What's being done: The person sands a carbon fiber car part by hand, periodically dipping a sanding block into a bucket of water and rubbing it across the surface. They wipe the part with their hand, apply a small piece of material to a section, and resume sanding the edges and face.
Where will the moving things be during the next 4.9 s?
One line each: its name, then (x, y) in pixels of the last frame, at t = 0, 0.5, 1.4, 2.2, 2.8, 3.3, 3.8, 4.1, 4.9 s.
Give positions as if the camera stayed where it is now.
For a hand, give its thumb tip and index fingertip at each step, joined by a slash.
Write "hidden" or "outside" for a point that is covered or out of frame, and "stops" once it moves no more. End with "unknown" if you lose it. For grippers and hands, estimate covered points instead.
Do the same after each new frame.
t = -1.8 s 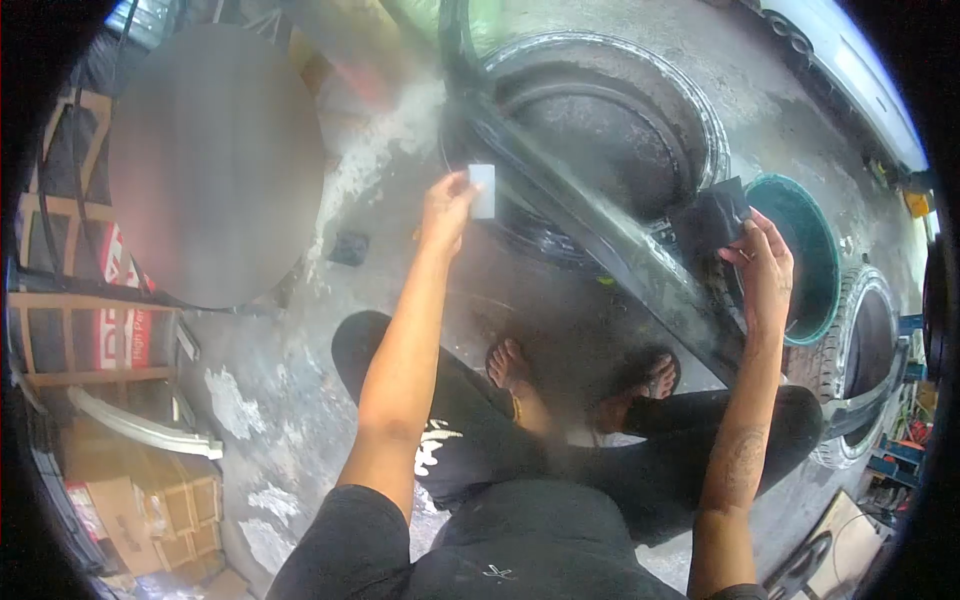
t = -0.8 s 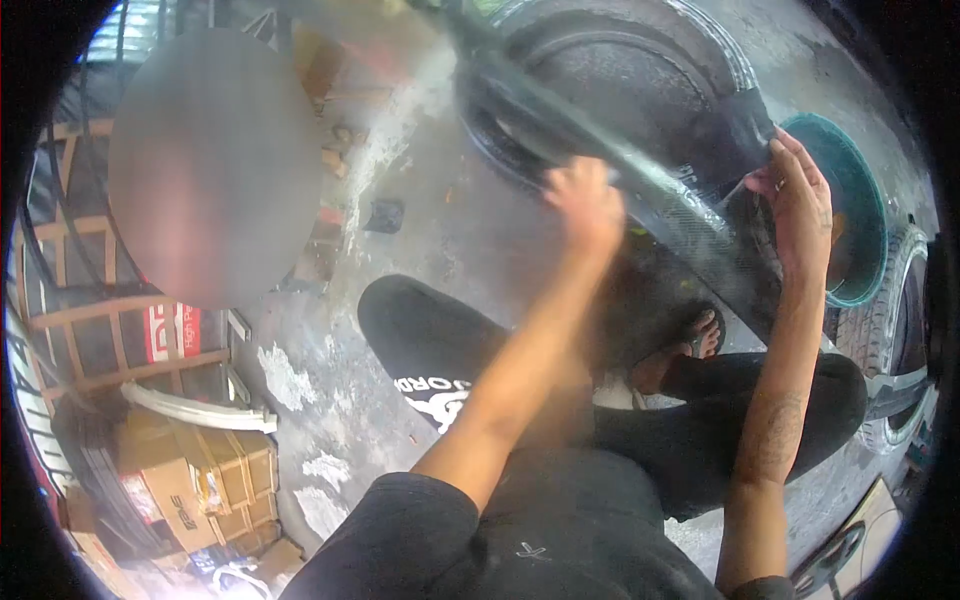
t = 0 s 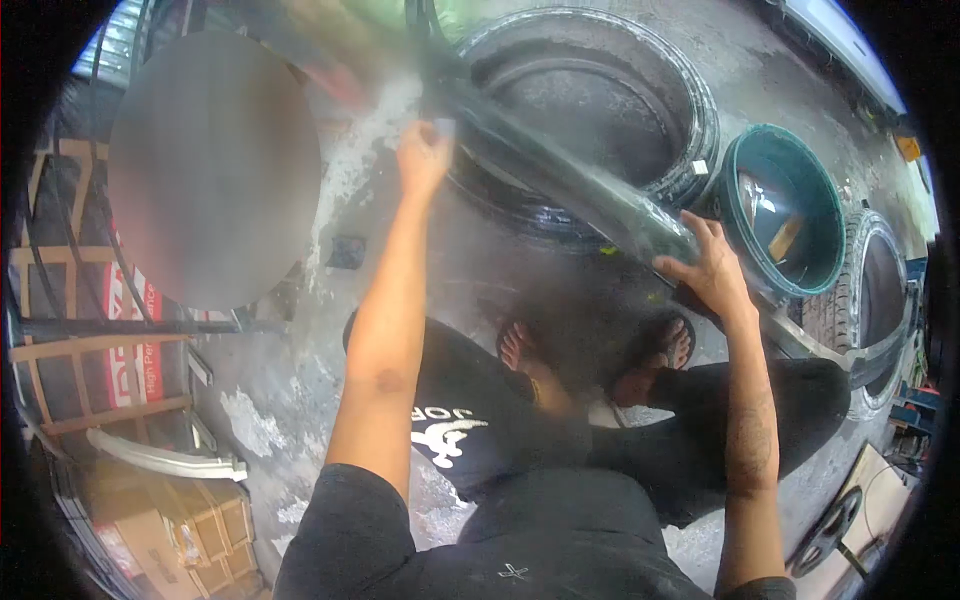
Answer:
white sanding block: (444, 132) hidden hidden hidden hidden (616, 328) stops
long carbon fiber car part: (660, 240) (642, 235) (662, 229) (676, 220) (660, 234) (664, 232) (676, 231) (681, 229) (663, 231)
left hand: (448, 135)/(434, 128) (474, 135)/(465, 127) (609, 333)/(619, 320) (633, 325)/(635, 308) (604, 341)/(605, 314) (613, 345)/(612, 316) (607, 345)/(605, 320) stops
right hand: (664, 262)/(690, 215) (659, 287)/(676, 217) (673, 278)/(679, 205) (686, 264)/(690, 195) (672, 280)/(684, 202) (684, 275)/(688, 193) (692, 260)/(694, 190) (692, 258)/(693, 191) (680, 273)/(687, 198)

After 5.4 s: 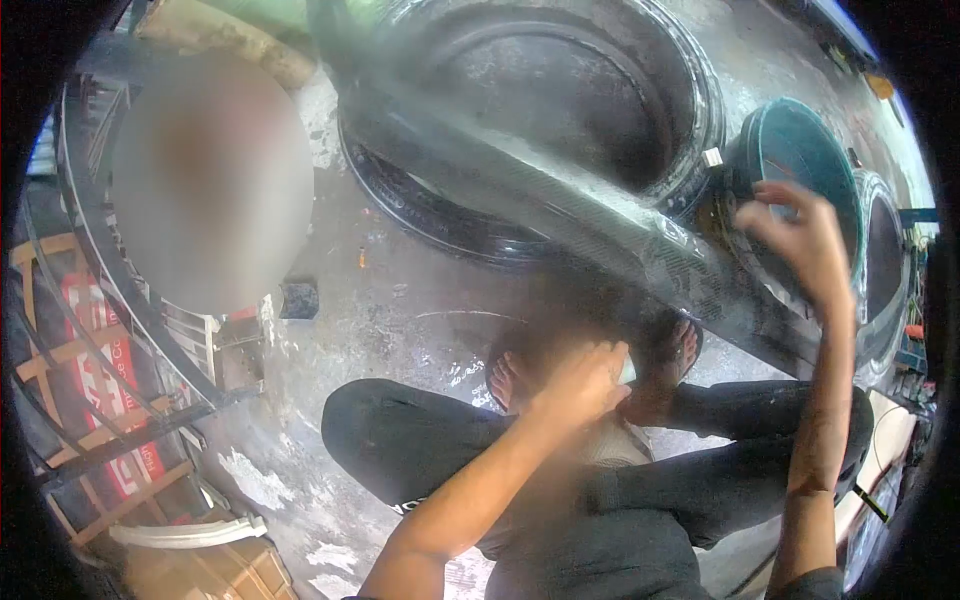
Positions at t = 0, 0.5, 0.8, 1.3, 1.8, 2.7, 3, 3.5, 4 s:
white sanding block: (626, 369) (617, 362) (631, 363) (608, 308) (581, 329) (571, 352) (564, 353) (574, 357) (584, 366)
black sandpaper sheet: hidden hidden hidden (697, 276) (635, 311) (601, 323) (598, 324) (615, 333) (632, 333)
left hand: (624, 389)/(617, 358) (617, 382)/(608, 350) (630, 386)/(621, 352) (635, 306)/(612, 284) (620, 320)/(594, 275) (553, 288)/(587, 278) (535, 288)/(579, 271) (554, 287)/(587, 277) (570, 301)/(605, 303)
right hand: (748, 217)/(761, 191) (752, 215)/(742, 222) (786, 199)/(784, 193) (730, 255)/(706, 237) (651, 341)/(648, 300) (636, 327)/(629, 304) (640, 337)/(629, 305) (656, 333)/(643, 304) (676, 335)/(656, 310)

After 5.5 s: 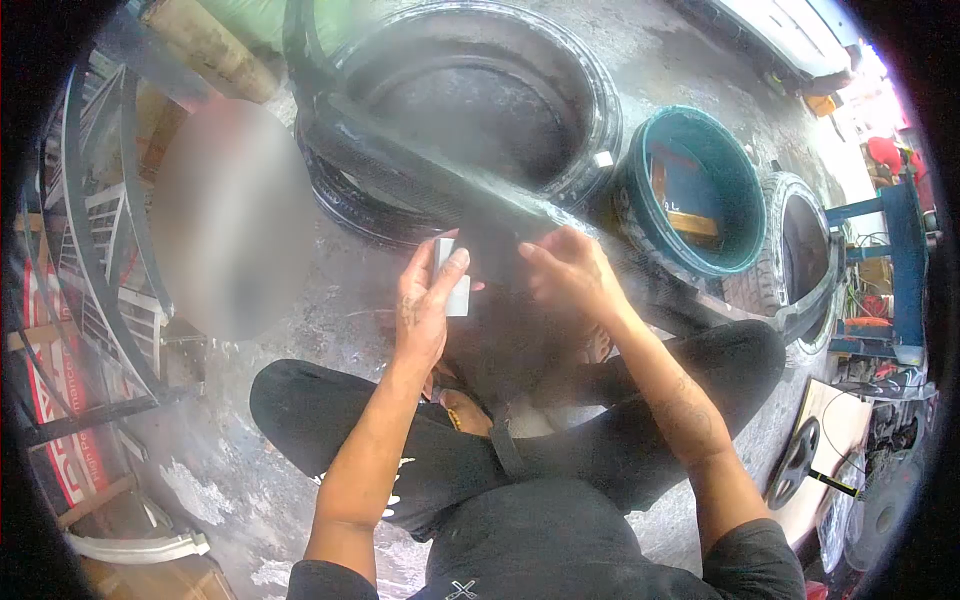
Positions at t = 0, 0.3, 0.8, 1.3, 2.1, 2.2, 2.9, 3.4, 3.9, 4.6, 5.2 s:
white sanding block: (453, 279) (456, 280) (437, 267) (462, 302) (449, 271) (448, 267) (465, 293) (471, 285) (470, 309) (480, 285) (488, 266)
black sandpaper sheet: (498, 261) (495, 260) (501, 266) (493, 265) (490, 275) (505, 263) (494, 251) (486, 285) (483, 285) (485, 285) (473, 270)
left hand: (460, 252)/(461, 234) (465, 254)/(464, 233) (429, 239)/(432, 223) (464, 254)/(469, 238) (458, 257)/(452, 226) (454, 254)/(446, 222) (454, 251)/(471, 232) (449, 256)/(479, 234) (444, 249)/(485, 249) (462, 256)/(484, 251) (489, 269)/(478, 242)
right hand: (522, 249)/(540, 254) (525, 244)/(525, 247) (539, 253)/(521, 242) (515, 268)/(511, 259) (511, 276)/(519, 265) (519, 265)/(515, 248) (527, 261)/(521, 233) (509, 274)/(507, 271) (506, 279)/(494, 252) (502, 278)/(522, 270) (502, 289)/(509, 246)

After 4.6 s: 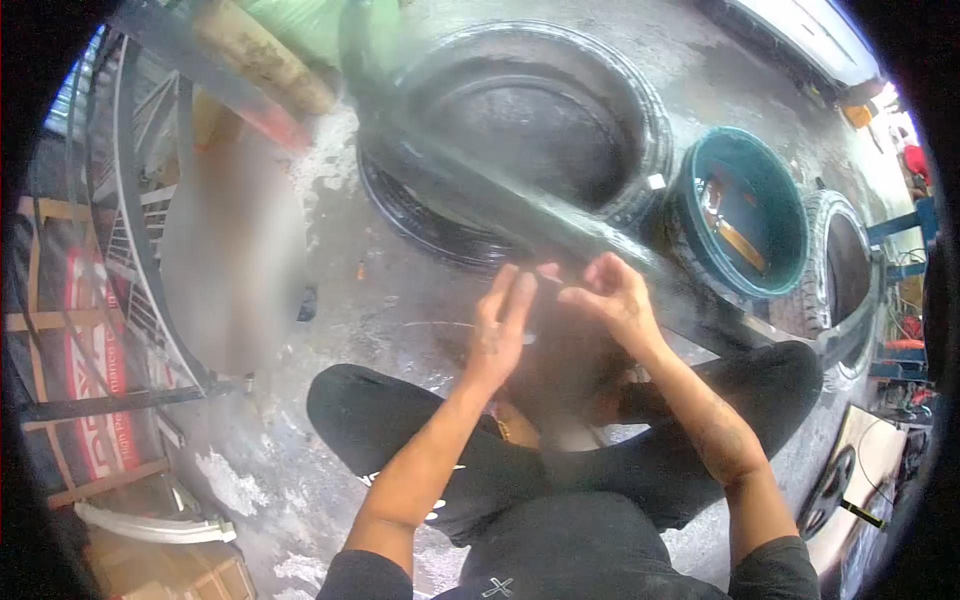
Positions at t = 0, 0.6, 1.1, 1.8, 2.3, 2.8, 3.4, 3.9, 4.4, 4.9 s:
white sanding block: (541, 302) (549, 284) (539, 295) (524, 312) hidden hidden hidden hidden hidden hidden
black sandpaper sheet: (546, 301) (535, 288) (526, 300) (511, 319) hidden hidden hidden hidden hidden hidden
long carbon fiber car part: (600, 249) (600, 249) (600, 249) (600, 249) (600, 249) (600, 249) (600, 249) (600, 249) (593, 269) (594, 283)
left hand: (527, 274)/(546, 270) (550, 287)/(540, 261) unknown
right hand: (562, 296)/(580, 289) (562, 306)/(569, 265) unknown

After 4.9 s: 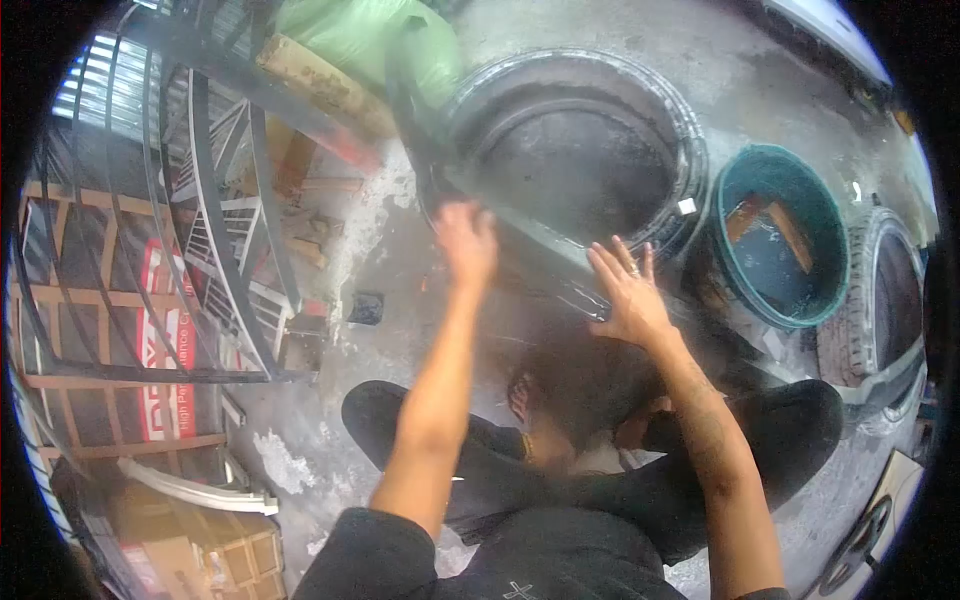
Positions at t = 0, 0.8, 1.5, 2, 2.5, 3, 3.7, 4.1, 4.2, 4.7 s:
black sandpaper sheet: hidden hidden hidden hidden hidden hidden (438, 213) (427, 219) (410, 214) hidden
long carbon fiber car part: (622, 307) (588, 287) stops
left hand: (497, 220)/(481, 210) (478, 205)/(467, 198) (483, 204)/(473, 199) (469, 190)/(463, 180) (444, 168)/(433, 163) (488, 221)/(474, 214) (444, 212)/(436, 199) (437, 213)/(421, 212) (429, 204)/(410, 212) (440, 197)/(422, 209)
right hand: (596, 331)/(595, 250) (565, 308)/(567, 227) stops

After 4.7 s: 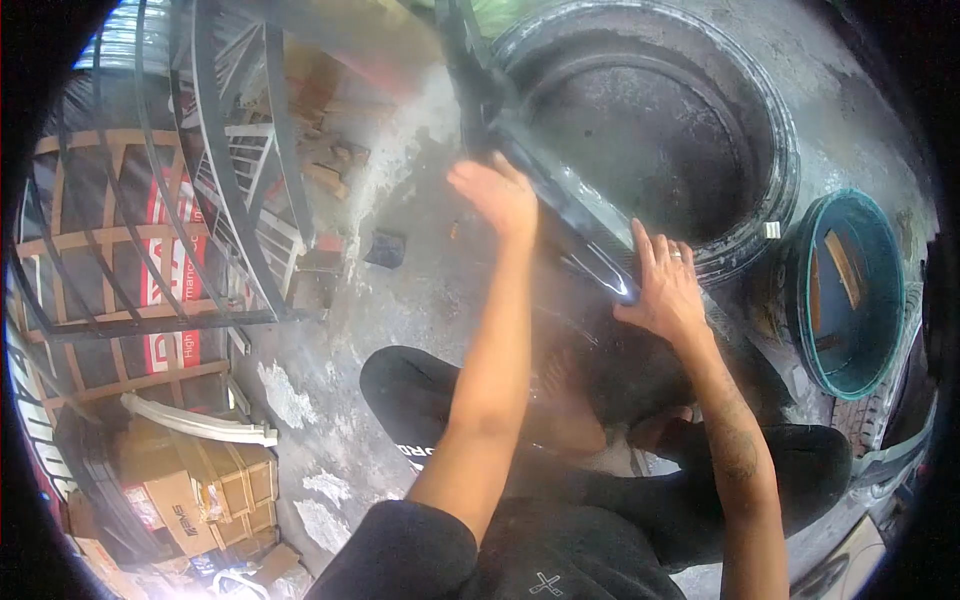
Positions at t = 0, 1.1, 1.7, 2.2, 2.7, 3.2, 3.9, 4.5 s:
long carbon fiber car part: (653, 292) (644, 300) (646, 295) (649, 297) (650, 295) (647, 292) (669, 310) (708, 339)
left hand: (494, 150)/(470, 161) (489, 146)/(459, 147) (486, 141)/(462, 143) (483, 129)/(456, 133) (483, 113)/(462, 114) (479, 108)/(464, 101) (568, 222)/(540, 227) (554, 197)/(522, 200)
right hand: (623, 309)/(642, 218) (619, 306)/(634, 217) (621, 302)/(634, 217) (619, 306)/(637, 217) (619, 306)/(637, 217) (620, 305)/(639, 214) (620, 306)/(644, 225) (721, 324)/(736, 336)

